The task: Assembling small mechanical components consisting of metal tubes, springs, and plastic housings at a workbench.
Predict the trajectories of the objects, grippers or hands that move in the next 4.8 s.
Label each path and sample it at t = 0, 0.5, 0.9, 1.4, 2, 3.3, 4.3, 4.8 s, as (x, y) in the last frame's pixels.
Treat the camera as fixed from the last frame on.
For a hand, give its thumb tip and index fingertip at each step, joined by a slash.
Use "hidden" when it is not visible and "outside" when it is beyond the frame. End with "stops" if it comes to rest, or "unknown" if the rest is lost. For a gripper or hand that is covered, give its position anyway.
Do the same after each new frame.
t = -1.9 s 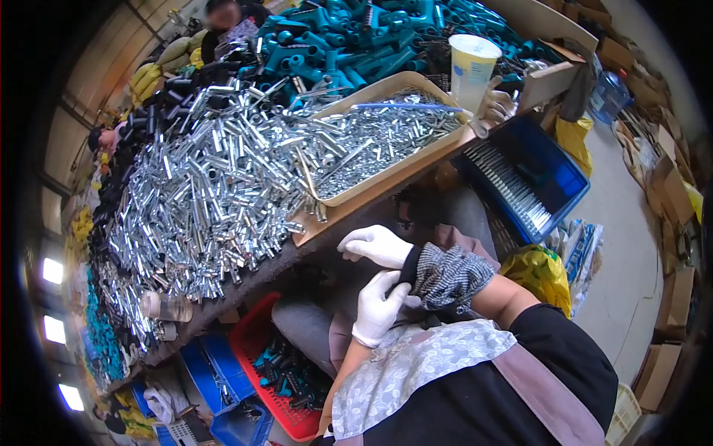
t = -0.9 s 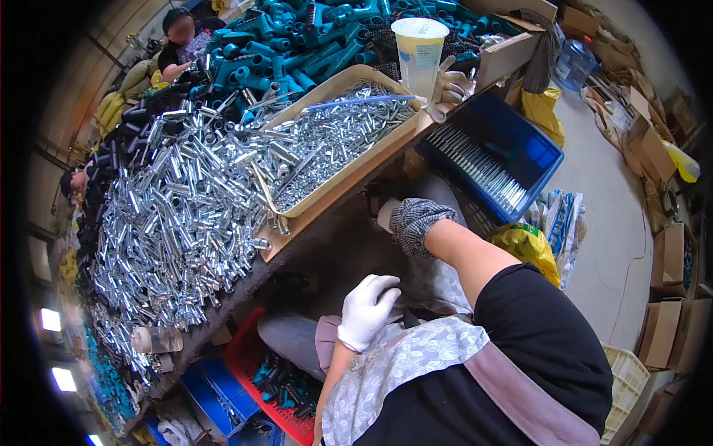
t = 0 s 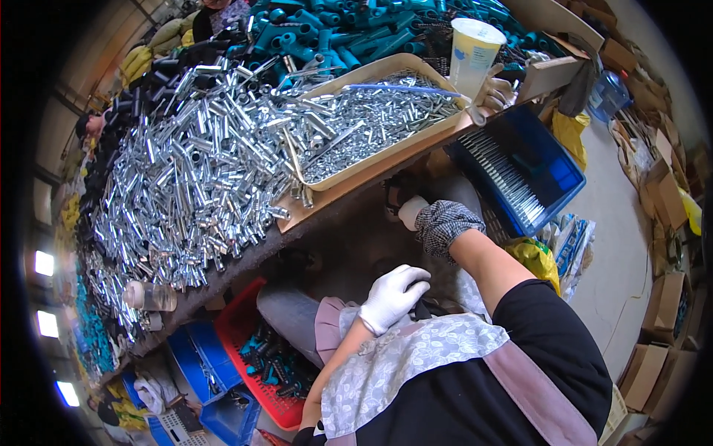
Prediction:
left hand: (426, 286)/(425, 277) (452, 227)/(444, 221) (452, 237)/(448, 224) (463, 263)/(465, 256) (520, 262)/(515, 252) (480, 213)/(465, 201) (465, 224)/(463, 215) (490, 219)/(489, 209)
right hand: (411, 221)/(411, 219) (413, 223)/(413, 220) (391, 199)/(392, 201) (386, 157)/(384, 168) (381, 215)/(387, 215) (387, 228)/(392, 224) (383, 216)/(389, 215) (374, 243)/(380, 242)

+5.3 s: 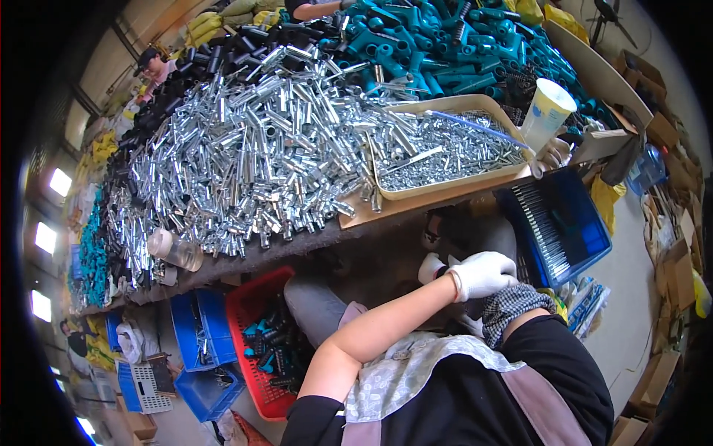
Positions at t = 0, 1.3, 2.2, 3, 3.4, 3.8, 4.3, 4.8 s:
silver metal tube: hidden (392, 128) (390, 285) (389, 296) (387, 294) (374, 295) (367, 280) (371, 270)
coil spring: hidden hidden hidden hidden hidden (427, 97) (449, 122) (411, 262)
left hand: (514, 281)/(509, 280) (394, 292)/(395, 294) (378, 274)/(387, 273) (403, 302)/(388, 286) (401, 298)/(387, 282) (378, 295)/(367, 284) (347, 276)/(328, 254) (351, 273)/(341, 249)
right hand: (398, 285)/(403, 283) (390, 138)/(404, 134) (419, 299)/(414, 289) (428, 131)/(424, 128) (426, 138)/(417, 127) (428, 106)/(429, 96) (463, 118)/(453, 104) (430, 261)/(419, 252)

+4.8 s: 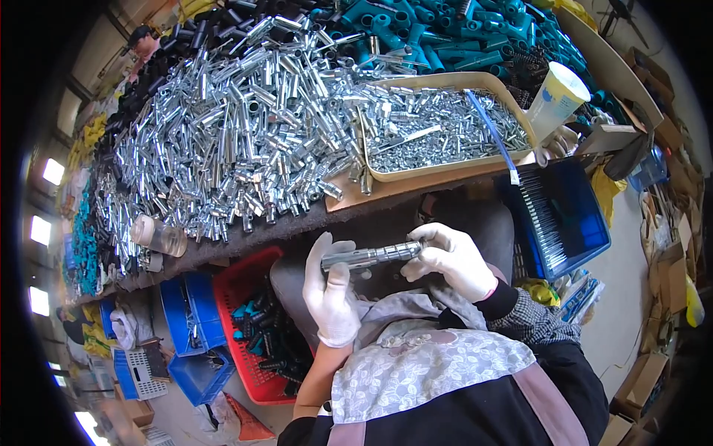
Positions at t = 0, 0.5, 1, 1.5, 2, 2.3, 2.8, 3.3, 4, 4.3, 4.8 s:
silver metal tube: (359, 259) (404, 285) (419, 283) (421, 278) (409, 261) (353, 262) (356, 276) (374, 290) (380, 294) (379, 297) (376, 281)
coil spring: (402, 251) (421, 278) (436, 276) (438, 269) (427, 238) (364, 235) (374, 246) (404, 269) (411, 276) hidden hidden
thin metal plunger rod: hidden hidden hidden hidden (451, 252) (395, 269) (391, 275) (428, 257) (425, 265) (416, 275) (397, 263)
left hand: (336, 263)/(326, 235) (403, 300)/(403, 275) (415, 294)/(408, 280) (420, 289)/(414, 274) (413, 282)/(402, 257) (358, 279)/(348, 263) (363, 291)/(352, 272) (378, 300)/(369, 282) (383, 302)/(377, 284) (384, 306)/(380, 289) (378, 292)/(371, 276)
right hand: (423, 251)/(411, 239) (423, 287)/(413, 271) (528, 195)/(525, 192) (518, 182)/(516, 184) (471, 242)/(465, 233) (399, 275)/(387, 266) (398, 279)/(395, 274) (436, 260)/(433, 255) (423, 273)/(420, 268) (411, 287)/(411, 269) (417, 282)/(403, 262)

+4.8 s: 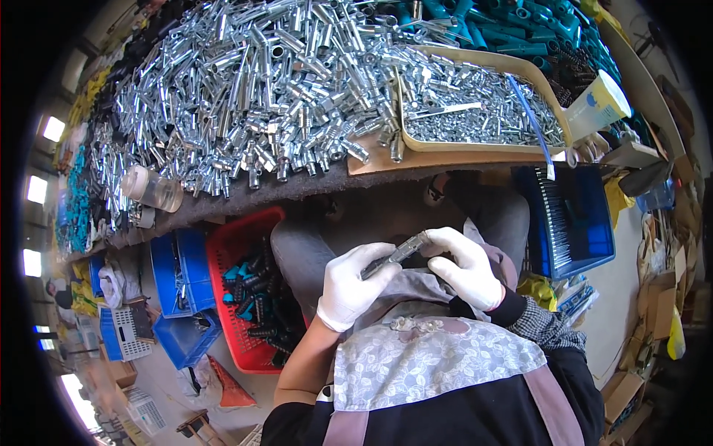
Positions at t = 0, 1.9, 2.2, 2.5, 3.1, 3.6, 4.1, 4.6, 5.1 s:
silver metal tube: (392, 258) (383, 235) (390, 260) (383, 272) hidden hidden hidden hidden hidden
thin metal plunger rod: (418, 241) (411, 211) (418, 245) hidden hidden hidden hidden hidden hidden
teal plastic housing: hidden (463, 180) (464, 217) (442, 250) (419, 278) (416, 281) (430, 264) (417, 261) (397, 272)
left hand: (394, 269)/(388, 251) (384, 247)/(376, 229) (392, 272)/(387, 252) (397, 282)/(391, 258) (408, 301)/(406, 265) (421, 299)/(425, 260) (433, 283)/(427, 250) (411, 283)/(409, 248) (407, 281)/(404, 252)
right hand: (436, 263)/(424, 240) (478, 177)/(475, 171) (482, 210)/(473, 202) (472, 235)/(452, 240) (430, 282)/(424, 270) (425, 279)/(413, 255) (484, 128)/(480, 126) (469, 144)/(467, 141) (413, 267)/(413, 261)

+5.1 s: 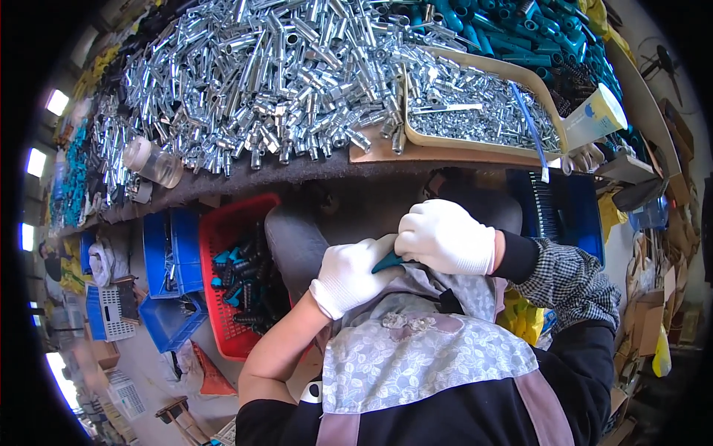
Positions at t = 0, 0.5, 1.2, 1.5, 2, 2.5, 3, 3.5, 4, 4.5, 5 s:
teal plastic housing: (390, 261) (392, 265) (405, 242) (406, 239) (397, 238) (408, 253) (394, 255) (414, 257) (408, 259) (399, 260) (414, 240)
left hand: (399, 272)/(398, 242) (400, 276)/(395, 253) (388, 260)/(393, 229) (394, 260)/(395, 229) (390, 259)/(388, 225) (396, 269)/(402, 208) (394, 271)/(401, 213) (399, 276)/(409, 217) (398, 274)/(410, 217) (403, 270)/(399, 214) (395, 261)/(399, 235)
right hand: (406, 257)/(406, 251) (412, 261)/(411, 246) (422, 196)/(422, 186) (439, 121)/(444, 120) (454, 123)/(452, 121) (397, 238)/(394, 234) (407, 254)/(408, 241) (407, 240)/(410, 239) (405, 245)/(404, 236) (417, 262)/(404, 242) (444, 124)/(452, 121)

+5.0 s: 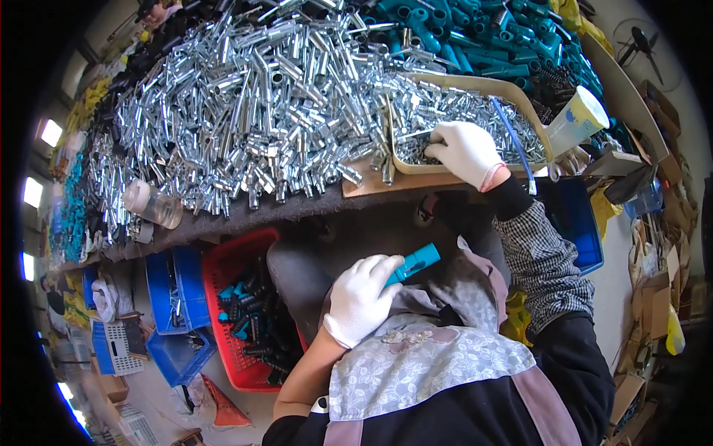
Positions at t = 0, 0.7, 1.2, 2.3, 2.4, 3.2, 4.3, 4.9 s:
teal plastic housing: (411, 265) (393, 252) (387, 233) (347, 214) (346, 215) (413, 274) (394, 266) (395, 261)
black grip sleeve: hidden hidden hidden hidden hidden (437, 225) (402, 259) (402, 255)
left hand: (395, 287)/(397, 262) (392, 276)/(381, 251) (387, 266)/(378, 235) (337, 233)/(357, 217) (340, 235)/(359, 219) (405, 292)/(407, 267) (408, 279)/(395, 245) (409, 275)/(396, 242)
right hand: (430, 149)/(438, 145) (445, 144)/(446, 138) (388, 251)/(396, 244) (375, 42)/(388, 36) (379, 42)/(388, 37) (451, 225)/(438, 195) (446, 91)/(444, 93) (507, 98)/(507, 100)

